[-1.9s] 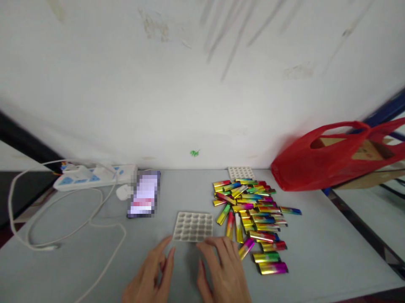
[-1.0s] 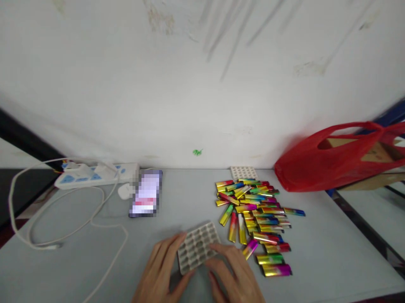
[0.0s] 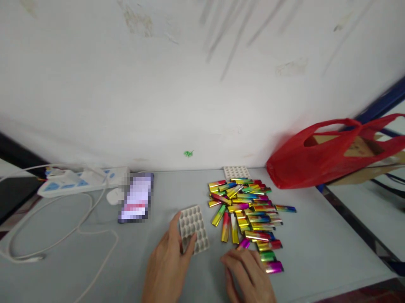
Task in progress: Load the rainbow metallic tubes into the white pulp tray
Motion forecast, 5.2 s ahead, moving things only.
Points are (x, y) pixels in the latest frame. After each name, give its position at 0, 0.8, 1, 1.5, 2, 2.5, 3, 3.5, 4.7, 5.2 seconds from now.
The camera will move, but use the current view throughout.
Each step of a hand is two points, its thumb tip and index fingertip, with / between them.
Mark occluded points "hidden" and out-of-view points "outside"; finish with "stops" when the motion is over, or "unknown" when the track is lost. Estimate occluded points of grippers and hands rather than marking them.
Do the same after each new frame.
magenta and gold metallic tube: (271, 267) (271, 267) (271, 267) (271, 267) (271, 267) (264, 270) (265, 250) hidden (259, 219) (259, 219)
magenta and gold metallic tube: (242, 247) (242, 247) (242, 247) (242, 247) (242, 247) (242, 247) (242, 247) (242, 247) (240, 255) hidden
left hand: (190, 233)/(182, 215) (192, 218)/(195, 207) (193, 205)/(194, 193) (201, 213)/(205, 199) (201, 212)/(205, 205) (201, 213)/(206, 208) stops
right hand: (235, 267)/(223, 262) (220, 199)/(215, 197) (219, 199)/(216, 198) (227, 194)/(223, 194) (252, 228)/(242, 222) (258, 269)/(259, 261) (259, 247)/(257, 243) (251, 209)/(253, 205) (244, 255)/(233, 252) (224, 218)/(218, 221)

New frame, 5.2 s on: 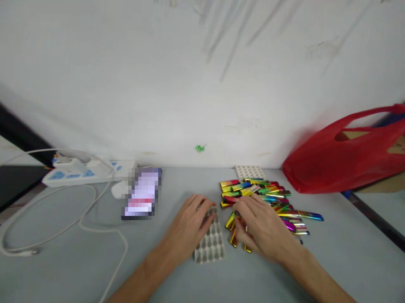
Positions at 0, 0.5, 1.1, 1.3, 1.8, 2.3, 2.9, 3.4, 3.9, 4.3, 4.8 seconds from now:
right hand: (241, 220)/(235, 222) (248, 213)/(237, 203) (244, 203)/(242, 196) (241, 202)/(237, 190) (237, 213)/(229, 208) (241, 216)/(228, 206) (240, 206)/(234, 197) (236, 210)/(235, 201) stops

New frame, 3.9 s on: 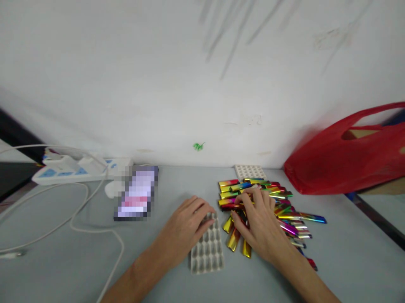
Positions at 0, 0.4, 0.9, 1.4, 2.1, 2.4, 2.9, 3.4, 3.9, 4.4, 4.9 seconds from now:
red and gold metallic tube: (233, 206) (233, 206) (233, 206) (234, 208) (223, 231) (231, 229) (245, 224) (242, 227) (244, 227) (248, 223) (242, 221)
left hand: (211, 221)/(215, 217) (211, 221)/(215, 216) (210, 220)/(215, 216) (214, 218)/(217, 208) (232, 239)/(231, 231) (220, 222)/(221, 210) (207, 213)/(196, 207) (208, 215)/(201, 216) (203, 208)/(203, 209) (203, 210)/(208, 213) (203, 210)/(207, 215)
right hand: (235, 210)/(236, 204) (234, 210)/(236, 204) (234, 209)/(235, 204) (236, 212)/(234, 210) (224, 239)/(226, 237) (227, 237)/(224, 234) (239, 230)/(233, 224) (239, 230)/(229, 226) (234, 227)/(233, 226) (237, 220)/(239, 222) (235, 222)/(234, 230)

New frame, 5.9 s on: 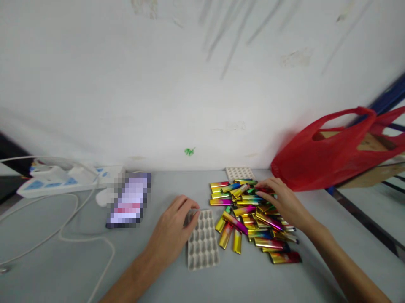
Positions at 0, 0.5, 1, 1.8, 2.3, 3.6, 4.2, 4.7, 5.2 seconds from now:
blue and gold metallic tube: (292, 211) (292, 211) (302, 214) (270, 202) (265, 201) hidden hidden hidden hidden
right hand: (257, 191)/(256, 191) (284, 193)/(277, 190) (304, 216)/(302, 213) (268, 202)/(264, 199) (266, 205)/(259, 199) (239, 224)/(232, 225) (222, 241)/(216, 235) (234, 243)/(224, 238) (241, 245)/(230, 236)

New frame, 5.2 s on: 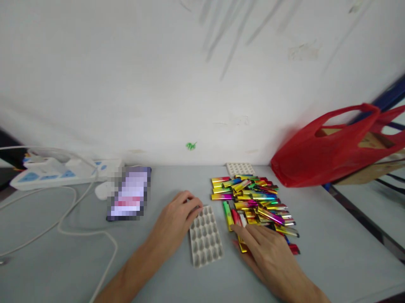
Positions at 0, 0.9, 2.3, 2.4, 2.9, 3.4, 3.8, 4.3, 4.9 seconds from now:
left hand: (200, 207)/(203, 212) (200, 208)/(203, 212) (200, 207)/(203, 212) (200, 207)/(203, 212) (200, 207)/(203, 213) (200, 207)/(202, 212) (200, 207)/(203, 212) (200, 207)/(203, 212) (214, 218)/(217, 201)
right hand: (242, 238)/(232, 229) (248, 248)/(240, 228) (249, 228)/(232, 214) (250, 228)/(232, 213) (249, 226)/(231, 211) (246, 224)/(231, 210) (248, 224)/(231, 210) (248, 223)/(231, 208) (296, 256)/(291, 237)

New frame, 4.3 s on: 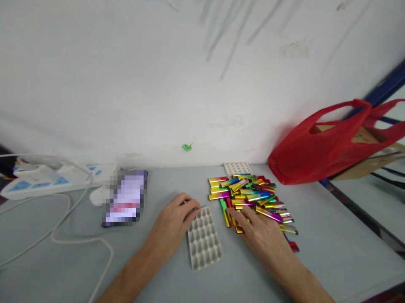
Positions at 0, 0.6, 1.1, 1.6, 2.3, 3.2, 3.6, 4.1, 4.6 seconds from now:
red and gold metallic tube: hidden (319, 263) (316, 278) (314, 271) (280, 241) (272, 232) (281, 244) (285, 250) (296, 254)
left hand: (197, 209)/(201, 214) (212, 219)/(214, 202) (213, 220)/(215, 203) (210, 216)/(211, 206) (208, 214)/(210, 207) stops
right hand: (247, 222)/(229, 208) (295, 254)/(290, 235) (295, 266)/(293, 264) (291, 263)/(286, 247) (261, 230)/(265, 230) (253, 220)/(261, 227) (258, 235)/(266, 231) (267, 237)/(268, 237) (284, 248)/(278, 258)

